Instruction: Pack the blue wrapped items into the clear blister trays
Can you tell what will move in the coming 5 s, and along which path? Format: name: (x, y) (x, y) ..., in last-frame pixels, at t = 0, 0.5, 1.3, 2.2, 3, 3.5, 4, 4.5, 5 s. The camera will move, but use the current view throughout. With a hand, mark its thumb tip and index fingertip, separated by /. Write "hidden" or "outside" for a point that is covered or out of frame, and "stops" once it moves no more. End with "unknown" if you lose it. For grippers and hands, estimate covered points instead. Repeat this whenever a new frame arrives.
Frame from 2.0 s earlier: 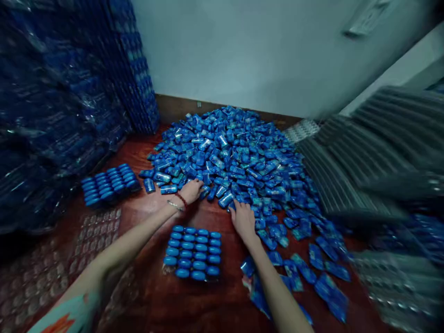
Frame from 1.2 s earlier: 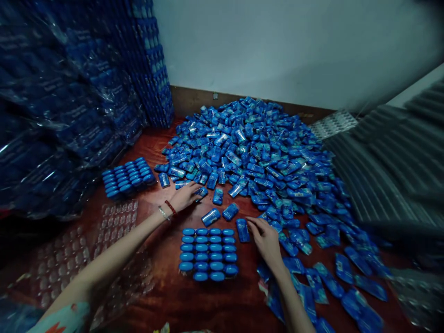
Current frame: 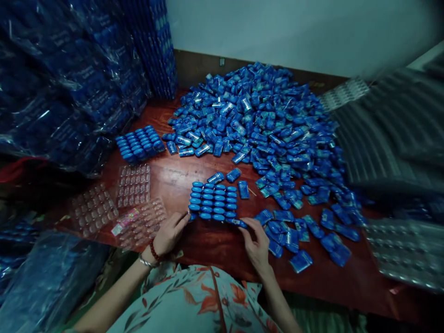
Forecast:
filled blister tray: (213, 202) (213, 202) (214, 200) (130, 130) stops
clear blister tray: (141, 224) (141, 224) (141, 224) (141, 224) (141, 224) (152, 216) (162, 208) (173, 209) (195, 216)
blue wrapped packet: (237, 222) (228, 219) hidden hidden hidden hidden hidden hidden hidden
right hand: (243, 228)/(241, 221) (234, 225)/(224, 222) (230, 209)/(235, 197) (163, 117)/(162, 119) (193, 165)/(188, 158) (195, 175)/(187, 169) (198, 178)/(192, 168) (202, 219)/(196, 207) (211, 236)/(205, 223)

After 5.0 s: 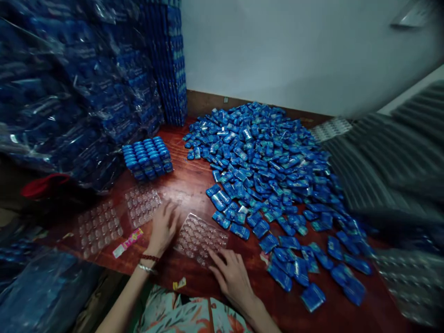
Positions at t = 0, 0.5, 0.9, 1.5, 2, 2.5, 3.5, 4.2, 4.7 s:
blue wrapped packet: (221, 219) (223, 218) (219, 216) (196, 202) (197, 218) (195, 218) (205, 223) stops
blue wrapped packet: hidden (233, 210) (234, 206) (214, 196) (213, 193) (218, 230) (213, 224) stops
blue wrapped packet: (213, 191) (213, 191) (213, 191) (213, 191) (213, 191) (213, 191) (213, 191) (213, 191) (204, 184)
left hand: (177, 214)/(177, 206) (224, 218)/(220, 208) (218, 218)/(222, 210) (201, 205)/(197, 199) (198, 219)/(197, 214) (189, 225)/(194, 218) (197, 224)/(200, 225) (202, 226)/(208, 212) (203, 186)/(201, 183)
right hand: (215, 262)/(210, 246) (244, 218)/(238, 205) (244, 209)/(239, 199) (217, 205)/(221, 197) (216, 202)/(208, 195) (223, 237)/(219, 228) (218, 233)/(208, 226) (215, 223)/(210, 217) (224, 199)/(221, 195)

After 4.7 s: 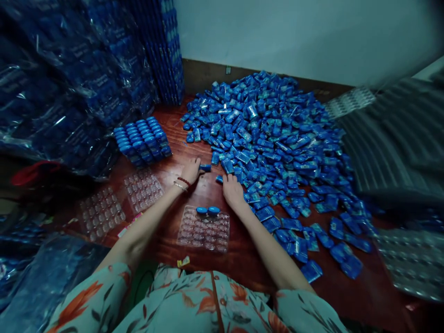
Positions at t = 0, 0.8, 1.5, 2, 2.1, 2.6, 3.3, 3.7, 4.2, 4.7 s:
blue wrapped packet: (205, 168) (199, 211) (205, 212) stops
blue wrapped packet: (220, 179) (215, 216) (214, 215) (216, 216) (216, 214) stops
blue wrapped packet: hidden hidden hidden hidden hidden (216, 159) (169, 201) (191, 216) (205, 217) (208, 209)
blue wrapped packet: hidden (237, 201) (237, 201) (237, 201) (237, 201) (238, 199) (243, 211) (217, 225) (215, 219) (220, 212)
left hand: (204, 170)/(202, 167) (192, 220)/(201, 211) (200, 220)/(207, 217) (200, 219)/(207, 216) (200, 221)/(208, 217) (216, 176)/(217, 167) (166, 205)/(174, 198) (190, 220)/(189, 211) (206, 227)/(212, 223) (224, 233)/(230, 220)
right hand: (226, 183)/(223, 179) (226, 223)/(215, 216) (213, 221)/(207, 213) (217, 220)/(208, 210) (215, 220)/(207, 210) (243, 206)/(230, 195) (244, 215)/(241, 209) (225, 232)/(216, 222) (216, 224)/(209, 220) (249, 216)/(249, 208)

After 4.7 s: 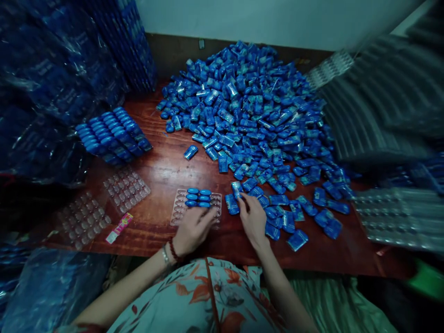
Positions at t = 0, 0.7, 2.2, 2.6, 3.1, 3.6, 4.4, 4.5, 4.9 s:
blue wrapped packet: (232, 204) (225, 229) (194, 205) stops
blue wrapped packet: (237, 191) (240, 202) (206, 205) stops
blue wrapped packet: hidden hidden hidden hidden (208, 165) (181, 171) (177, 179) (178, 180) (162, 187)
blue-green wrapped packet: hidden hidden (210, 147) (210, 147) (210, 147) (212, 156) (307, 300) hidden hidden
left hand: (213, 220)/(218, 207) (221, 231)/(227, 224) (187, 179)/(193, 172) (209, 155)/(201, 147) (214, 166)/(209, 159) (182, 171)/(182, 168) (174, 182)/(169, 178) (174, 183)/(169, 181) (156, 189)/(149, 185)
right hand: (237, 200)/(236, 192) (243, 208)/(237, 198) (231, 179)/(228, 174) (213, 158)/(219, 151) (237, 172)/(233, 171) (213, 162)/(218, 156) (302, 290)/(304, 302) (310, 288)/(310, 299) (296, 223)/(299, 221)

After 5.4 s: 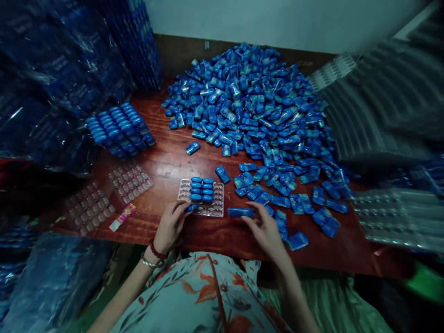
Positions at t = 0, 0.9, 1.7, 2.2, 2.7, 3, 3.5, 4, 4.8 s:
blue wrapped packet: (190, 208) (191, 202) (191, 196) stops
blue wrapped packet: (240, 213) (202, 204) (203, 200) stops
blue wrapped packet: (193, 148) (193, 148) (196, 145) (179, 210) (193, 214) (190, 214) (183, 205) (188, 211) (186, 208)
blue wrapped packet: (223, 174) (223, 174) (221, 173) (208, 214) (205, 214) (202, 214) (202, 208) (204, 203) (199, 199)
left hand: (187, 211)/(192, 205) (190, 211)/(199, 207) (196, 150)/(197, 141) (173, 212)/(176, 205) (186, 221)/(196, 211) (187, 220)/(195, 215) (179, 208)/(180, 208) (185, 205)/(187, 198) (185, 202)/(188, 199)
right hand: (245, 215)/(247, 204) (204, 210)/(196, 206) (222, 177)/(221, 167) (217, 220)/(210, 214) (207, 220)/(201, 216) (207, 218)/(197, 210) (211, 213)/(201, 202) (210, 206)/(206, 197) (198, 202)/(198, 194)

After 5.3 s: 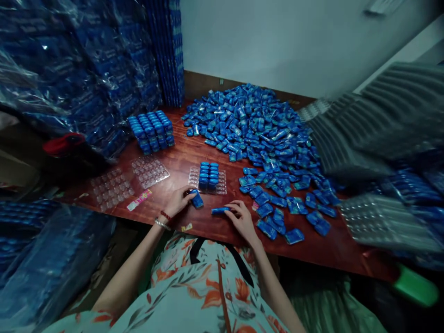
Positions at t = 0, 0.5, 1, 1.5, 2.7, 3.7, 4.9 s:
blue wrapped packet: (196, 198) (193, 208) (191, 204) (194, 198) (204, 188) (210, 185) (210, 185)
blue wrapped packet: (221, 211) (220, 221) (226, 204) (215, 185) (212, 187) hidden (219, 187)
blue wrapped packet: hidden hidden hidden hidden (244, 176) (247, 176) (189, 169)
blue wrapped packet: hidden hidden hidden hidden hidden (263, 177) (247, 193)
left hand: (195, 194)/(196, 190) (192, 198)/(191, 199) (191, 200)/(189, 193) (192, 196)/(190, 191) (195, 194)/(207, 190) (241, 177)/(245, 175) (191, 165)/(189, 163)
right hand: (226, 209)/(225, 205) (226, 212)/(230, 208) (229, 209)/(226, 204) (219, 192)/(213, 192) (219, 196)/(208, 189) (266, 178)/(260, 175) (255, 202)/(244, 189)

